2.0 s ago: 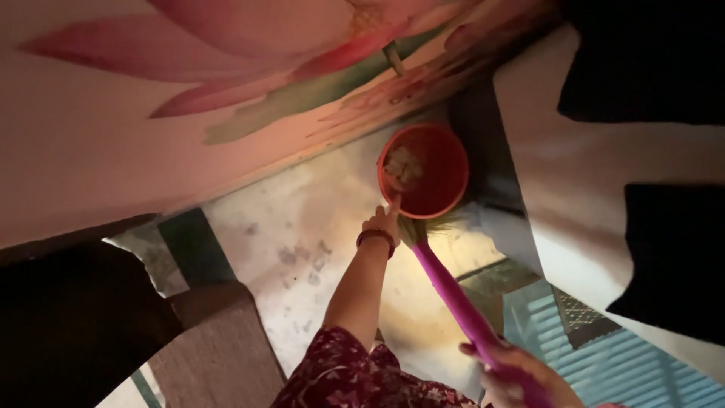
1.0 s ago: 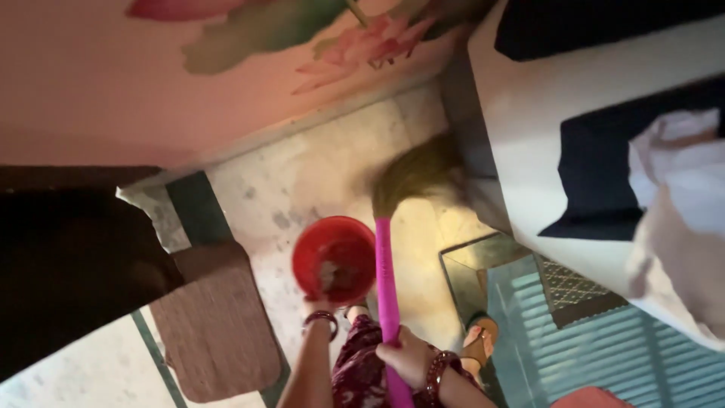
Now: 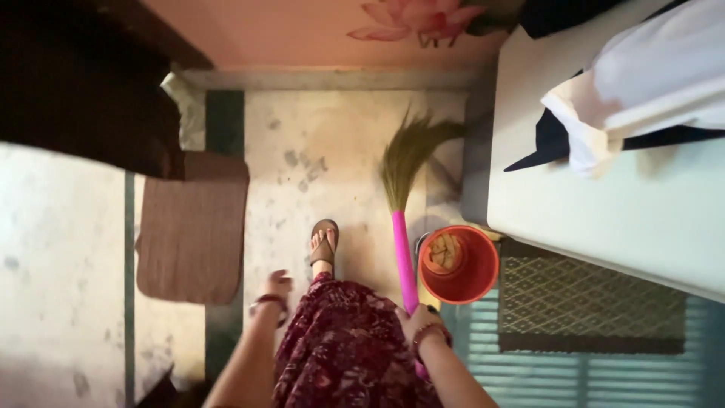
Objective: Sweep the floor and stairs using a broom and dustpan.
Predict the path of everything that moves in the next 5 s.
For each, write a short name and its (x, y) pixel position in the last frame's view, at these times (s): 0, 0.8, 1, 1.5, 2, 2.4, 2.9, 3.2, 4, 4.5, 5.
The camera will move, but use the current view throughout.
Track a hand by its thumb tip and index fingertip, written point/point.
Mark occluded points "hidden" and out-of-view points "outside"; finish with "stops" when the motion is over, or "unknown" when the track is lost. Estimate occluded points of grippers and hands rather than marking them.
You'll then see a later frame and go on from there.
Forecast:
grass broom with pink handle: (399, 218) (392, 242) (318, 239) (223, 278) (163, 278) (200, 265) (214, 267) (209, 274) (106, 319) (138, 366) outside
brown doormat: (193, 229) (193, 229) (193, 229) (193, 229) (193, 229) (193, 229) (205, 229) (196, 233) (25, 400) outside outside
left hand: (293, 274)/(293, 270) (268, 366)/(268, 358) (233, 387)/(234, 379) (212, 382)/(214, 377) (211, 340)/(207, 340) (236, 313)/(230, 315) (226, 297)/(231, 305) (212, 295)/(215, 300) outside outside outside
right hand: (399, 308)/(417, 312) (400, 311)/(411, 330) (342, 308)/(357, 327) (298, 384)/(315, 370) (240, 303)/(247, 281) (257, 284)/(260, 266) (256, 284)/(262, 272) (247, 294)/(263, 290) (158, 341)/(189, 348) (174, 379)/(202, 367) outside

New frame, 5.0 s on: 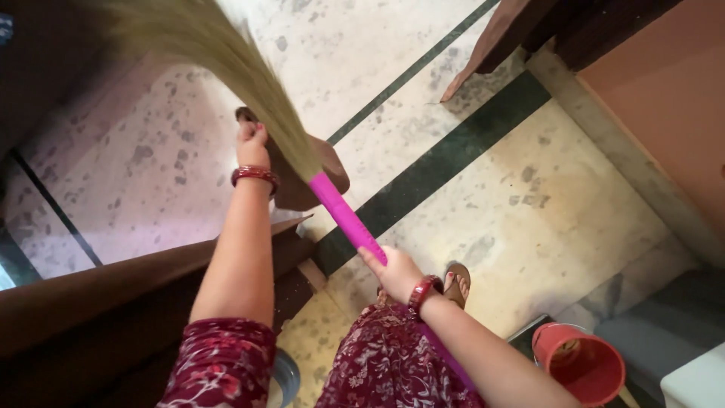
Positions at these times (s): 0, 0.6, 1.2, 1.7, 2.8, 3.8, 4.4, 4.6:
grass broom with pink handle: (321, 182) (352, 177) (370, 208) (405, 199) (657, 338) (494, 258) (621, 307) (611, 359)
brown doormat: (297, 176) (282, 173) (255, 155) (246, 232) (421, 316) (511, 379) (424, 368) (415, 348)
left hand: (262, 125)/(262, 129) (241, 130)/(244, 141) (193, 120)/(201, 118) (211, 188)/(211, 193) (359, 250)/(352, 252) (341, 308)/(334, 315) (351, 292)/(343, 298) (349, 288)/(340, 292)
right hand: (363, 251)/(368, 265) (390, 252)/(392, 275) (395, 255)/(405, 264) (444, 281)/(454, 270) outside (512, 326)/(513, 319) (601, 403)/outside outside

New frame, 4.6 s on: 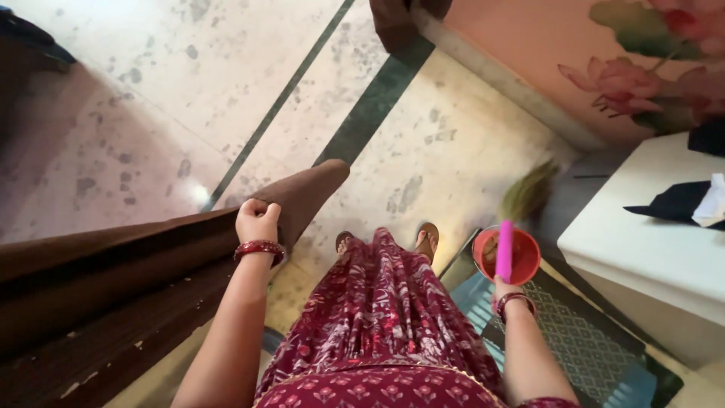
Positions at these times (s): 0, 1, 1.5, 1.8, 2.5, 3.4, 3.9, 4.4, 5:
grass broom with pink handle: (506, 226) (495, 202) (473, 123) (404, 85) (326, 100) (290, 146) (292, 119) (319, 113) (366, 137)
brown doormat: (299, 198) (272, 189) (325, 118) (326, 112) (294, 194) (295, 301) (309, 333) (325, 340) (455, 288)
left hand: (274, 206)/(268, 211) (257, 181)/(248, 189) (286, 138)/(278, 148) (289, 138)/(285, 147) (278, 230)/(279, 239) (295, 332)/(296, 345) (288, 349)/(289, 365) (311, 367)/(316, 382) (440, 332)/(455, 340)
right hand: (494, 272)/(490, 295) (474, 238)/(466, 257) (469, 174)/(464, 184) (413, 144)/(413, 159) (397, 140)/(403, 140) (357, 161)/(375, 155) (407, 139)/(427, 142) (423, 112)/(445, 114) (445, 66)/(456, 54)

